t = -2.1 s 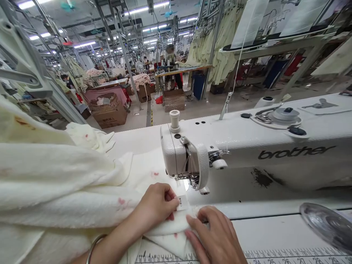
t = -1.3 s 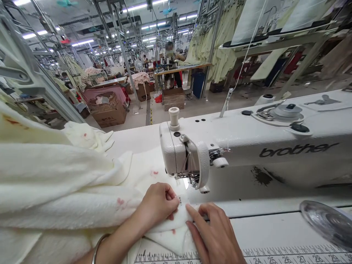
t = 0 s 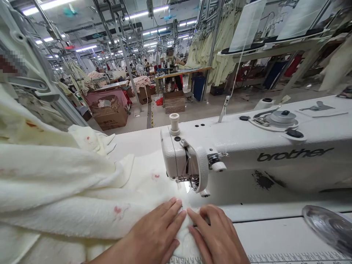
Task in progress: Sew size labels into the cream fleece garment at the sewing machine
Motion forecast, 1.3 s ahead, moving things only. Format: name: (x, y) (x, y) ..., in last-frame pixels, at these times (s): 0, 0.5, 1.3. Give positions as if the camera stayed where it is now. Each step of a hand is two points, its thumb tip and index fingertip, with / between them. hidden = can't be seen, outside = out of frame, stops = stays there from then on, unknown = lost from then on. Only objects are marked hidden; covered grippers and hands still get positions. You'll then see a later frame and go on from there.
cream fleece garment: (83, 192) (85, 185) (87, 182)
small white size label: (183, 209) (176, 187) (177, 188)
left hand: (175, 238)/(186, 213) (168, 219)/(179, 198) (168, 213)/(179, 196)
right hand: (197, 222)/(190, 210) (199, 194)/(182, 184) (207, 211)/(181, 193)

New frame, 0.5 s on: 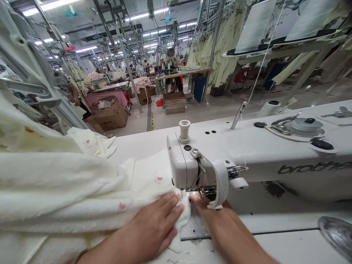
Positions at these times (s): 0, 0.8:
right hand: (207, 204)/(187, 192) (215, 223)/(187, 203)

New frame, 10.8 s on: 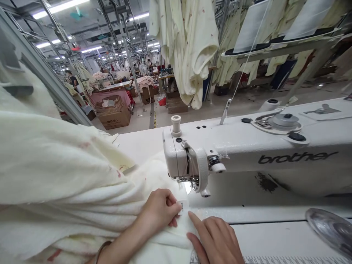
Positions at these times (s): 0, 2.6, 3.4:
cream fleece garment: (83, 183) (89, 176) (91, 175)
small white size label: (183, 207) (179, 189) (179, 188)
left hand: (179, 206)/(177, 209) (170, 215)/(181, 198) (169, 214)/(180, 195)
right hand: (195, 231)/(190, 215) (200, 191)/(185, 183) (202, 207)/(183, 195)

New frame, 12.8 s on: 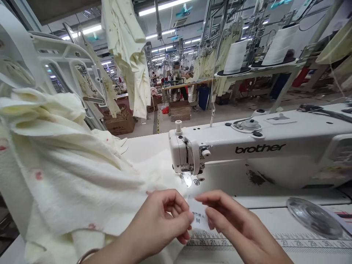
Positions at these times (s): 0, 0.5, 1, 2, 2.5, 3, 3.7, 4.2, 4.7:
cream fleece garment: (85, 187) (85, 187) (97, 193) (112, 222) (101, 177) (105, 179) (116, 176) stops
small white size label: (198, 215) (167, 175) hidden hidden hidden hidden (187, 199) stops
left hand: (199, 218)/(188, 218) (164, 176)/(163, 181) (154, 154)/(154, 156) (159, 154)/(158, 155) (169, 181)/(172, 186) (179, 183)/(181, 182) (186, 198)/(182, 199) stops
right hand: (204, 208)/(197, 203) (195, 224)/(189, 219) (178, 226)/(173, 236) unknown

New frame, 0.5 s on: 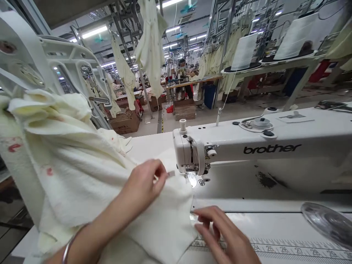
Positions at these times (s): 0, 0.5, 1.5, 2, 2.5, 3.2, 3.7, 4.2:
cream fleece garment: (99, 183) (103, 190) (116, 219) (104, 176) (106, 179) (116, 178) stops
small white size label: (171, 174) hidden hidden hidden hidden (191, 199) stops
left hand: (167, 175)/(167, 180) (158, 153)/(158, 155) (163, 153)/(162, 154) (172, 180)/(175, 185) (183, 182)/(185, 182) (190, 198)/(187, 199) stops
right hand: (199, 224)/(193, 220) (182, 226)/(177, 235) unknown

